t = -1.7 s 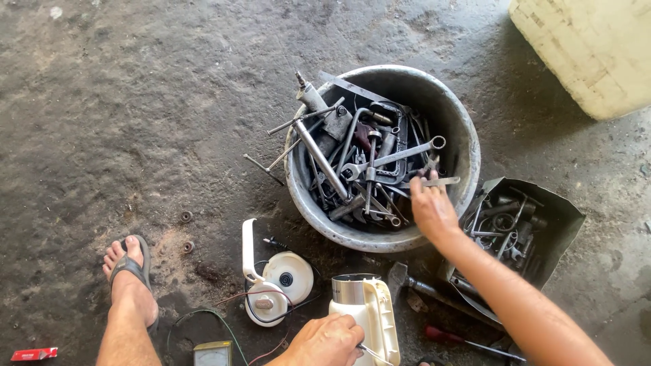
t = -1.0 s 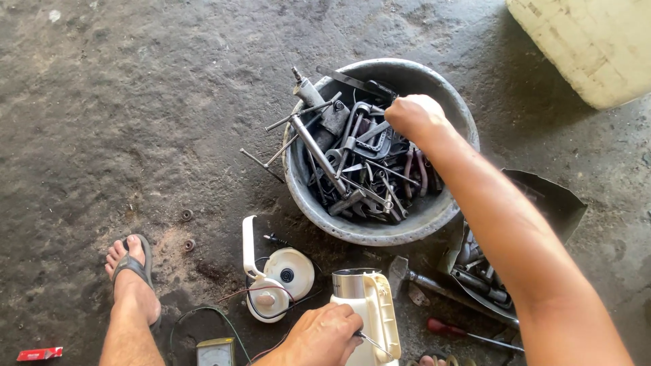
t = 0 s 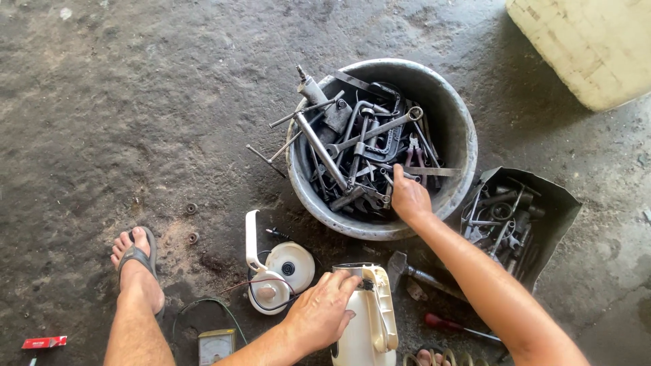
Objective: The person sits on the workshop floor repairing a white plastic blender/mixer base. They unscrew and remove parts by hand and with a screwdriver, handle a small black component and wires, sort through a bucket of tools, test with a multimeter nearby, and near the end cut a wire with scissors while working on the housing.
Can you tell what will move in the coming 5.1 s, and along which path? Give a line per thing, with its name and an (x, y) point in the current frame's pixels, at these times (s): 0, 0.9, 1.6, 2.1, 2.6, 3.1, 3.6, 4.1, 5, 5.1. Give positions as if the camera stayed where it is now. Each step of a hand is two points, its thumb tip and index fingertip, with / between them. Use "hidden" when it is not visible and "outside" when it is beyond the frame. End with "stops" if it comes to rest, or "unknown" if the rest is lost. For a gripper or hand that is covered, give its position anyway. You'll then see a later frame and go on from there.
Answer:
small black component with wires: hidden hidden (331, 283) (311, 292) (301, 295) (293, 320) (294, 330) (306, 340) (306, 281) (302, 281)
left hand: (349, 316)/(355, 278) (328, 272)/(329, 246) (305, 276)/(318, 257) (292, 288)/(296, 278) (278, 298)/(275, 297) (271, 293)/(267, 292) (267, 278)/(264, 278) (262, 263)/(258, 266) (287, 254)/(305, 255) (281, 252)/(298, 253)
right hand: (401, 188)/(399, 165) (403, 193)/(399, 185) (350, 280)/(338, 260) (323, 297)/(314, 274) (312, 305)/(306, 277) (304, 328)/(296, 307) (303, 340)/(296, 322) (313, 347)/(307, 327) (392, 232)/(386, 212) (425, 220)/(420, 203)

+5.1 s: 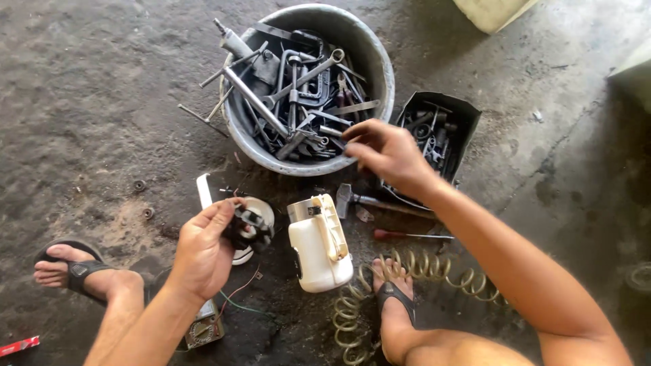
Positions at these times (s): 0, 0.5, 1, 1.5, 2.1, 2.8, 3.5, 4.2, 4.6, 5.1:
small black component with wires: (250, 228) (243, 252) (241, 250) (232, 256) (248, 261) (260, 286) (269, 289) (270, 299) (233, 291) (225, 286)
large metal scissors: hidden hidden hidden hidden hidden hidden (320, 277) (299, 298) (286, 288) (297, 279)
left hand: (224, 204)/(242, 204) (225, 228)/(237, 223) (230, 230)/(238, 223) (231, 236)/(238, 225) (240, 236)/(246, 223) (257, 259)/(266, 245) (274, 268)/(278, 249) (281, 278)/(273, 268) (239, 260)/(238, 254) (225, 260)/(234, 252)
right hand: (349, 149)/(345, 137) (458, 193)/(459, 191) (429, 176)/(428, 168) (410, 191)/(397, 180) (445, 166)/(443, 159) unknown

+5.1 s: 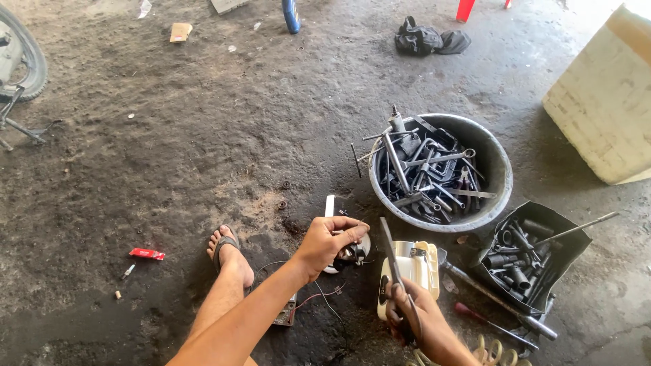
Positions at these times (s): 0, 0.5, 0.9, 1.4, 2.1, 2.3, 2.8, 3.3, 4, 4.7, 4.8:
small black component with wires: (351, 252) (362, 269) (361, 265) (366, 290) (362, 293) (367, 308) (359, 289) (349, 285) (347, 296) hidden hidden
large metal scissors: (398, 277) (394, 282) (396, 283) (416, 285) (398, 284) (426, 269) (396, 288) (402, 286) (395, 292) stops
left hand: (362, 233)/(366, 232) (372, 249)/(375, 248) (373, 247)/(380, 238) (380, 266)/(397, 253) (374, 264)/(390, 251) (379, 276)/(397, 261) (375, 261)/(375, 262) (367, 267)/(377, 262) (368, 271)/(372, 275) (383, 271)/(366, 276) (383, 271)/(368, 274)
right hand: (390, 292)/(382, 297) (388, 297)/(387, 288) (387, 298)/(390, 286) (404, 277)/(410, 276) (388, 295)/(403, 276) (413, 273)/(417, 270) (386, 303)/(393, 291) (398, 291)/(398, 297) (386, 304)/(399, 302) (385, 300)/(393, 311) (390, 296)/(396, 307)

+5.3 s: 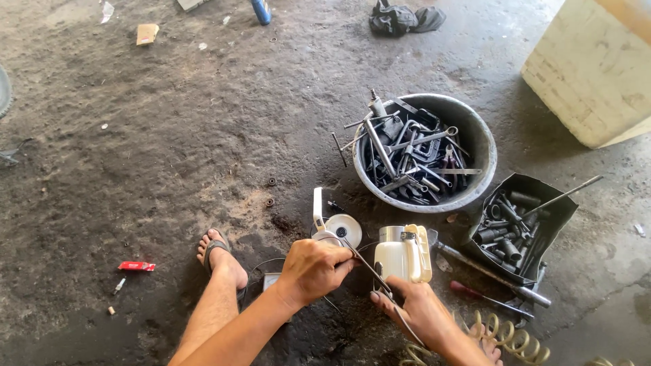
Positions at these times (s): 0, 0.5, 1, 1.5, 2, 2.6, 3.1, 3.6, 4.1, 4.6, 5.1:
large metal scissors: (382, 285) (391, 282) (390, 287) (398, 270) (396, 275) (383, 288) (394, 285) (389, 282) (387, 286) (394, 278) (382, 294)
left hand: (356, 261)/(350, 261) (353, 260)/(340, 266) (353, 261)/(339, 266) (354, 264)/(355, 264) (351, 259)/(354, 269) (351, 255)/(355, 266) (348, 252)/(352, 265) (347, 251)/(351, 266) (347, 253)/(351, 267) (337, 250)/(342, 267) (349, 258)/(353, 274)
right hand: (372, 294)/(383, 295) (380, 288)/(386, 295) (383, 289)/(384, 297) (383, 290)/(383, 289) (383, 294)/(383, 294) (378, 294)/(380, 295) (380, 294)/(381, 296) (379, 297)/(385, 298) (380, 291)/(384, 294) (381, 285)/(389, 286) (370, 300)/(378, 307)

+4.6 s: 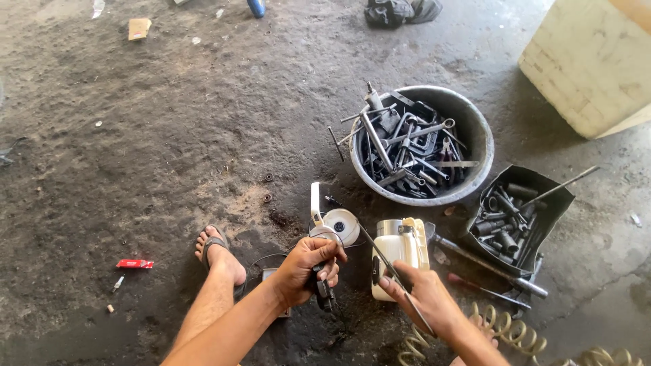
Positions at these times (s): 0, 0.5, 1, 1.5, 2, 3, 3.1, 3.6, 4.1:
small black component with wires: (323, 291) (327, 296) (313, 307) hidden hidden hidden hidden hidden (338, 324)
large metal scissors: (394, 272) (381, 288) (439, 249) (380, 290) (375, 292) (444, 241) (446, 238) (380, 291) (404, 276)
left hand: (336, 245)/(341, 262) (348, 253)/(352, 270) (342, 270)/(343, 283) (337, 262)/(333, 259) (340, 267)/(342, 258) (337, 271)/(348, 259) (344, 275)/(350, 261) (358, 275)/(361, 258) (364, 287)/(375, 267)
right hand: (381, 280)/(389, 280) (369, 295)/(377, 302) (423, 256)/(420, 267) (376, 302)/(381, 314) (368, 303)/(378, 310) (430, 260)/(427, 278) (440, 249)/(433, 274) (372, 314)/(381, 297) (396, 277)/(392, 279)

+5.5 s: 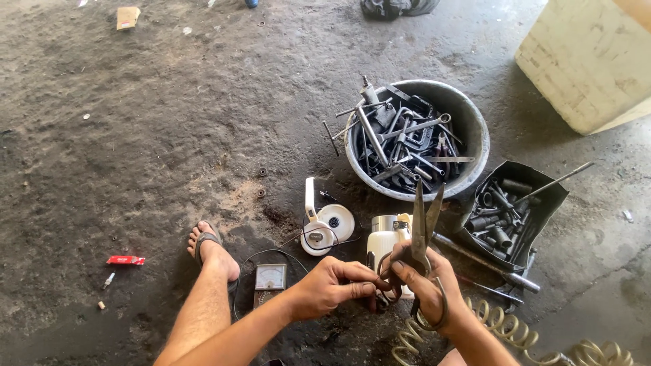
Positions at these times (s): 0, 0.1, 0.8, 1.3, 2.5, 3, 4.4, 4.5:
small black component with wires: (381, 295) (381, 296) (350, 279) (344, 297) (340, 301) (342, 295) (339, 304) (336, 306)
large metal scissors: (419, 249) (423, 246) (391, 279) (387, 284) (393, 280) (384, 280) stops
left hand: (372, 292)/(385, 286) (370, 290)/(385, 287) (362, 267)/(371, 246) (362, 276)/(372, 248) (360, 270)/(372, 253) (358, 259)/(368, 249) (351, 262)/(367, 248) (350, 264)/(366, 247)
right hand: (397, 263)/(394, 257) (399, 263)/(395, 257) (375, 297)/(392, 280) (373, 296)/(386, 287) (375, 291)/(391, 288) (369, 290)/(386, 280) (371, 285)/(382, 286) (374, 280)/(383, 284)

